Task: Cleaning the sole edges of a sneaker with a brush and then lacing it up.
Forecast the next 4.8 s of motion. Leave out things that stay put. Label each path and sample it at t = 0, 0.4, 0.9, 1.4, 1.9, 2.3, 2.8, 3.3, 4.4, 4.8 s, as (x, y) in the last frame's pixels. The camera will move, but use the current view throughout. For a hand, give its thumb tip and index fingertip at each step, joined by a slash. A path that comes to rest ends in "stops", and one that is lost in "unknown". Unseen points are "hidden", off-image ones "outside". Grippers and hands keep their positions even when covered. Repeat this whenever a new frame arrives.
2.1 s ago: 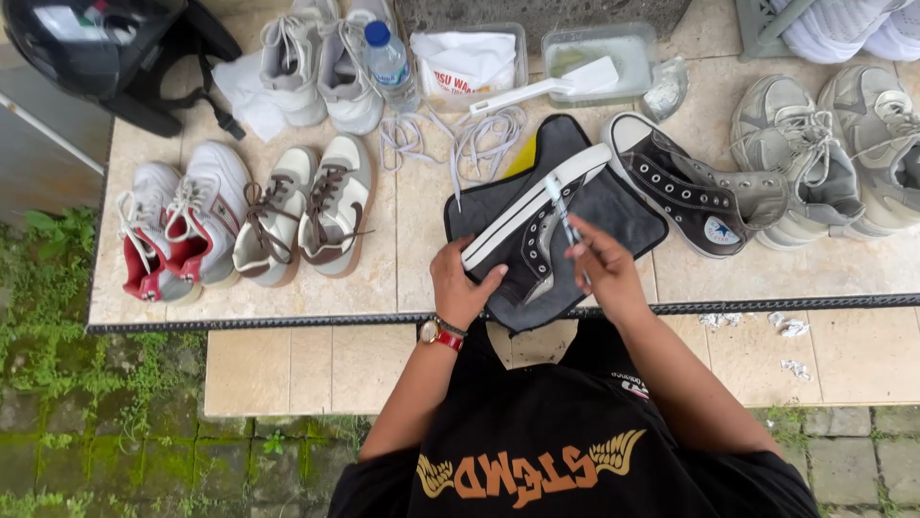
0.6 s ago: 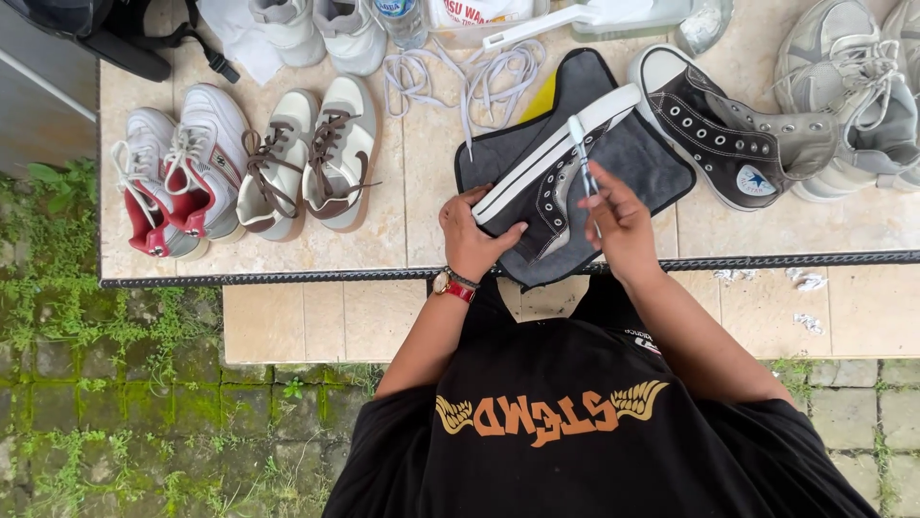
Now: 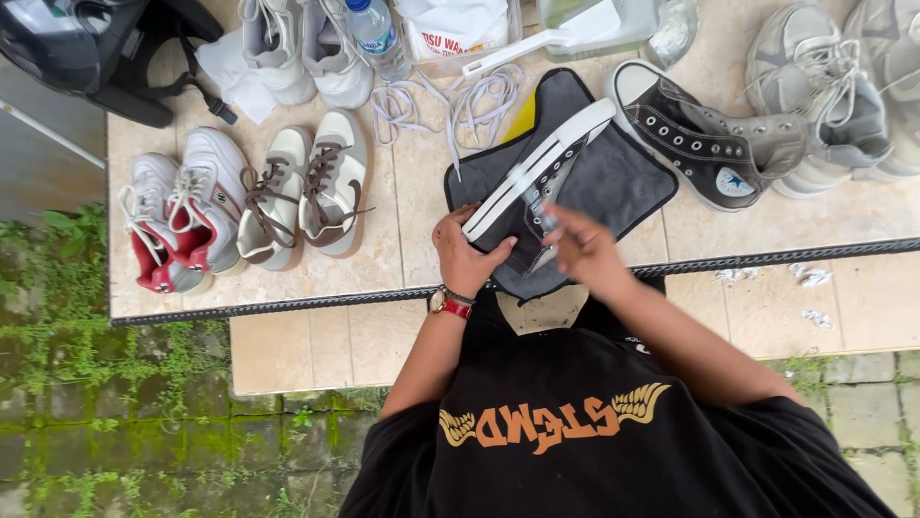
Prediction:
black high-top sneaker: (538, 190) (531, 196) (534, 195) (533, 197) (532, 195) (531, 197) (536, 201) (524, 157) (514, 162) (526, 176)
white and blue toothbrush: (538, 206) (571, 172) (581, 169) (575, 171) (589, 163) (580, 168) (568, 205) (611, 195) (580, 223) (573, 206)
left hand: (516, 239)/(473, 217) (513, 235)/(471, 210) (511, 232)/(473, 203) (509, 233)/(471, 204) (511, 232)/(473, 202) (512, 233)/(471, 203) (524, 250)/(506, 216) (531, 257)/(479, 180) (457, 177)/(458, 164) (483, 194)/(483, 177)
right hand: (559, 239)/(548, 202) (577, 207)/(571, 171) (591, 199)/(589, 163) (585, 196)/(582, 161) (598, 187)/(596, 146) (591, 192)/(589, 150) (581, 225)/(572, 194) (614, 210)/(610, 190) (590, 233)/(578, 220) (587, 220)/(578, 207)

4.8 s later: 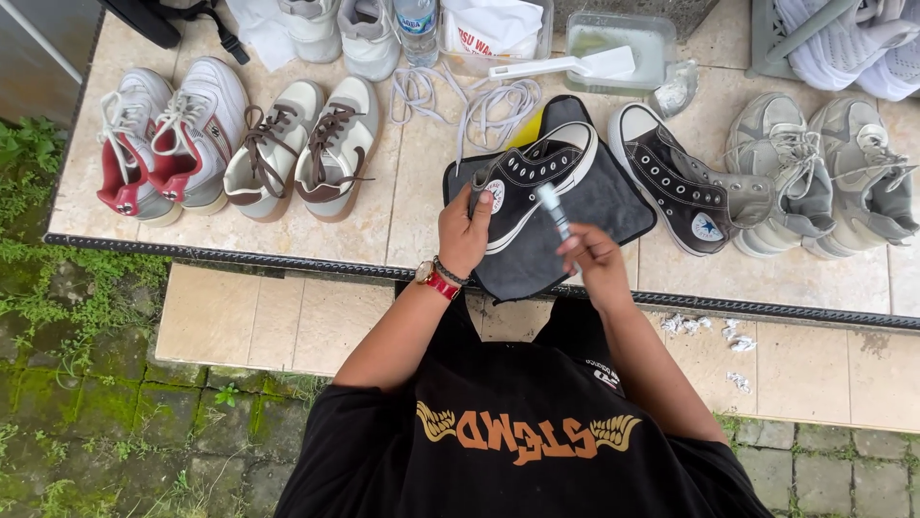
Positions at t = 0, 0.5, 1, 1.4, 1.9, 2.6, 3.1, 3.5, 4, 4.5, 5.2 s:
black high-top sneaker: (529, 183) (530, 178) (530, 178) (528, 171) (530, 171) (525, 177) (525, 170) (524, 171) (537, 176) (541, 175) (549, 178)
white and blue toothbrush: (561, 224) (540, 230) (598, 186) (596, 180) (605, 204) (580, 185) (543, 204) (556, 194) (536, 220) (598, 207) (568, 215)
left hand: (487, 189)/(488, 175) (478, 185)/(486, 168) (479, 195)/(487, 178) (477, 196)/(480, 177) (494, 179)/(494, 176) (467, 171)/(475, 179) (457, 166)/(466, 178) (460, 170)/(466, 184) (483, 177)/(488, 192) (498, 222)/(491, 216) (569, 160)/(554, 162)
right hand: (571, 240)/(566, 226) (553, 240)/(551, 227) (602, 203)/(599, 192) (599, 197)/(598, 196) (608, 214)/(603, 208) (585, 195)/(585, 183) (550, 210)/(550, 201) (561, 204)/(560, 193) (536, 226)/(537, 215) (602, 216)/(598, 211) (576, 226)/(568, 211)

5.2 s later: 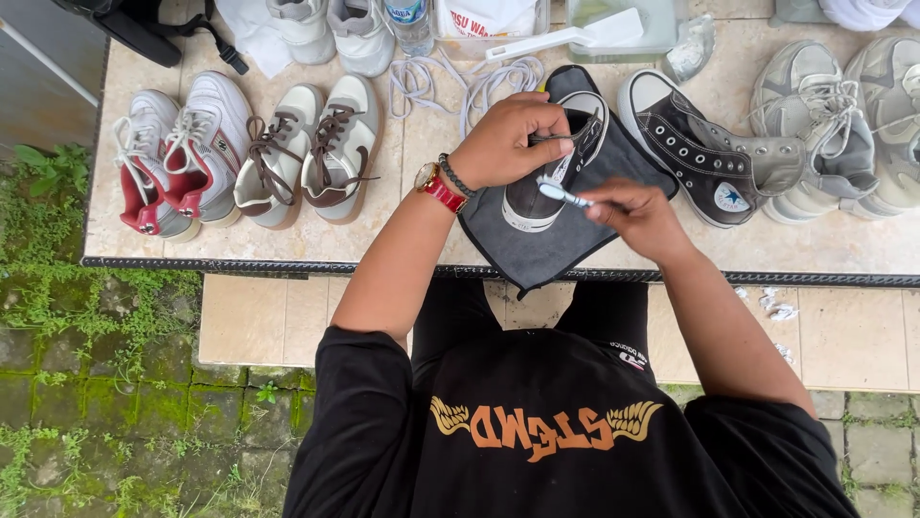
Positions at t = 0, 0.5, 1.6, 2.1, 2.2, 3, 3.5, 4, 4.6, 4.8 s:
black high-top sneaker: (553, 164) (549, 158) (566, 131) (586, 80) (586, 82) (592, 88) (575, 144) (562, 142) stops
white and blue toothbrush: (578, 200) (563, 223) (561, 232) (612, 184) (619, 169) (654, 120) (647, 152) (647, 158) (617, 193) (664, 130)
left hand: (573, 144)/(557, 148) (560, 148)/(552, 149) (578, 82)/(561, 95) (583, 20)/outside (571, 53)/outside (553, 81)/(560, 31) (538, 129)/(562, 79) (606, 188)/(582, 113) (589, 185)/(575, 112) (588, 190)/(573, 116)
right hand: (587, 211)/(578, 196) (580, 228)/(570, 216) (574, 234)/(558, 226) (610, 199)/(603, 187) (618, 185)/(610, 171) (646, 130)/(653, 126) (615, 175)/(633, 136) (642, 172)/(645, 164) (636, 211)/(617, 177) (681, 146)/(670, 118)

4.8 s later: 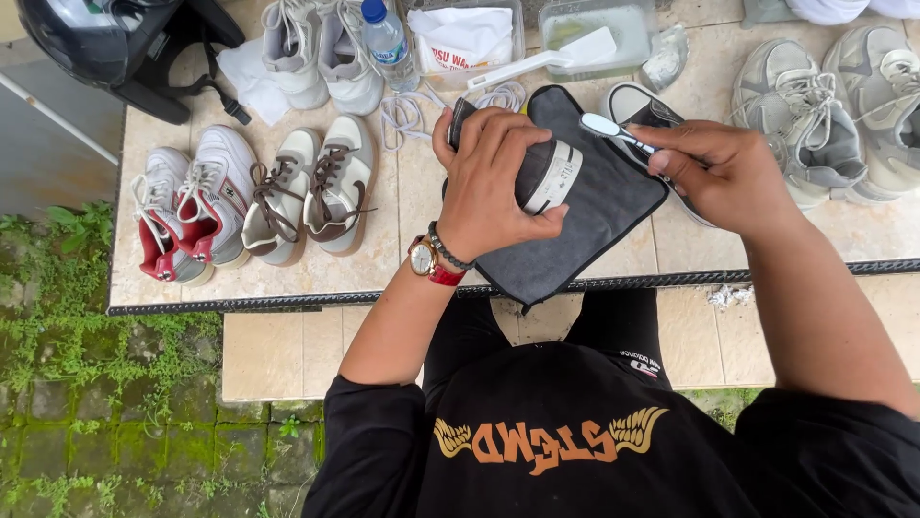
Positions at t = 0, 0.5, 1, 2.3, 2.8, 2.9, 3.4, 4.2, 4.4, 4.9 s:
black high-top sneaker: (532, 167) (525, 174) (528, 175) (537, 183) (529, 188) (529, 186) (510, 196) (488, 197) (482, 198) (489, 151)
white and blue toothbrush: (635, 144) (619, 177) (592, 210) (576, 224) (628, 159) (610, 176) (574, 202) (555, 212) (556, 214) (563, 214)
left hand: (567, 207)/(544, 140) (559, 214)/(541, 148) (561, 215)/(545, 150) (563, 228)/(556, 162) (549, 233)/(542, 149) (546, 233)/(539, 149) (527, 239)/(524, 160) (503, 241)/(490, 164) (503, 245)/(489, 165) (521, 169)/(480, 91)
right hand: (653, 157)/(639, 132) (642, 196)/(621, 170) (621, 223)/(594, 200) (607, 229)/(573, 215) (643, 175)/(617, 151) (629, 196)/(601, 167) (587, 218)/(568, 197) (559, 221)/(547, 197) (559, 228)/(547, 199) (568, 219)/(562, 184)

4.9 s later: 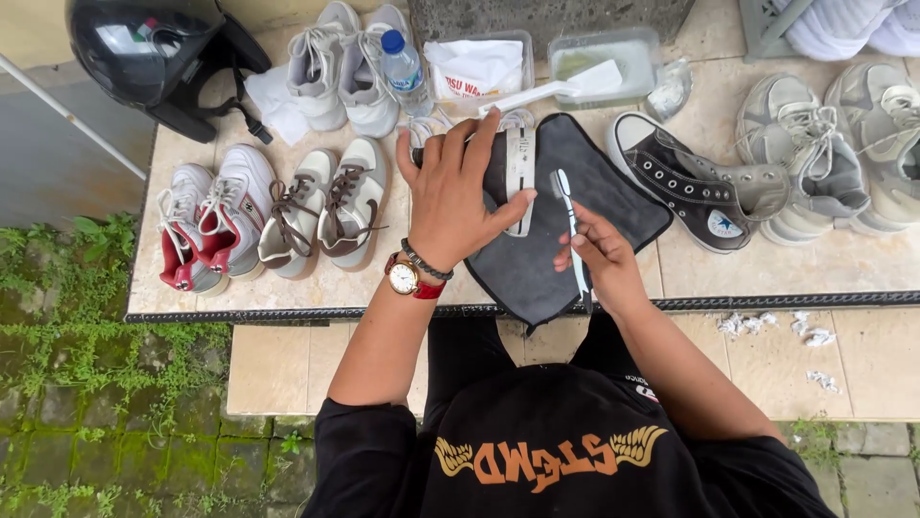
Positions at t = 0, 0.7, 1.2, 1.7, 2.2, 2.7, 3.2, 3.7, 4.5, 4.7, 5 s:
white and blue toothbrush: (574, 233) (564, 203) (549, 217) (547, 213) (544, 223) (545, 213) (555, 196) (549, 210) (548, 197) (564, 209) (544, 224)
left hand: (533, 188)/(496, 114) (495, 113)/(498, 75) (484, 124)/(486, 87) (494, 132)/(495, 92) (493, 131)/(491, 101) (507, 140)/(504, 114) (506, 134)/(504, 109) (492, 115)/(500, 98) (515, 123)/(521, 105) (496, 114)/(504, 98) (528, 141)/(496, 102)
right hand: (578, 238)/(572, 204) (565, 215)/(564, 180) (548, 218)/(546, 188) (546, 217)/(554, 185) (541, 230)/(563, 192) (540, 225)/(529, 217) (553, 208)/(541, 200) (552, 215)/(541, 225) (550, 203)/(536, 211) (566, 211)/(552, 221) (545, 220)/(535, 233)

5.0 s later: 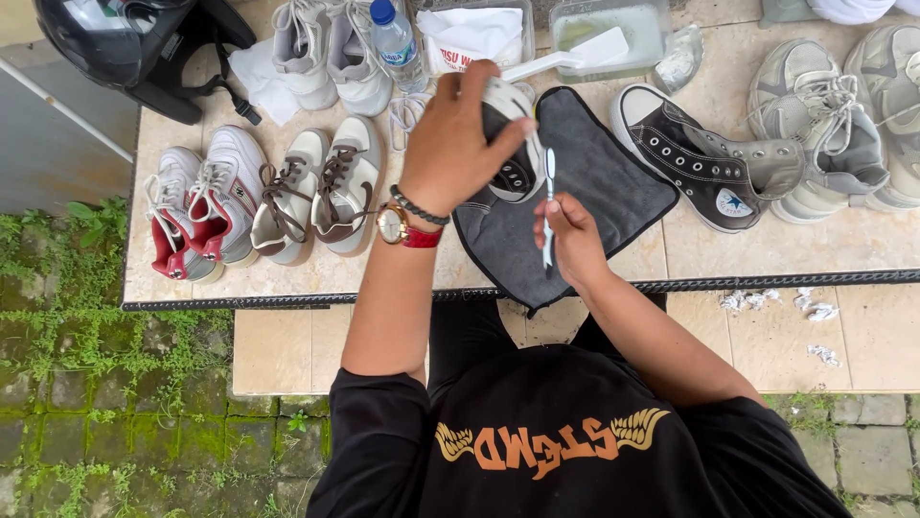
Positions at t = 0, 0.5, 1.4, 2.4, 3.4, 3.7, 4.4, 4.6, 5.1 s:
black high-top sneaker: (509, 144) (523, 197) (538, 196) (546, 185) (543, 188) (544, 180) (518, 191) (516, 189) (509, 182)
white and blue toothbrush: (548, 206) (656, 183) (612, 199) (579, 220) (558, 212) (568, 166) (586, 193) (577, 187) (567, 194)
left hand: (531, 120)/(497, 77) (426, 174)/(430, 182) (487, 197)/(487, 199) (559, 257)/(524, 225) (598, 258)/(593, 260) (565, 252)/(572, 246) (468, 217)/(461, 221) (473, 222)/(476, 230) (488, 237)/(494, 227)
right hand: (549, 202)/(538, 216) (662, 177)/(649, 182) (602, 195)/(603, 189) (584, 224)/(581, 208) (585, 210)/(576, 203) (585, 181)/(581, 169) (587, 216)/(593, 185) (575, 217)/(580, 184) (802, 200)/(829, 186)

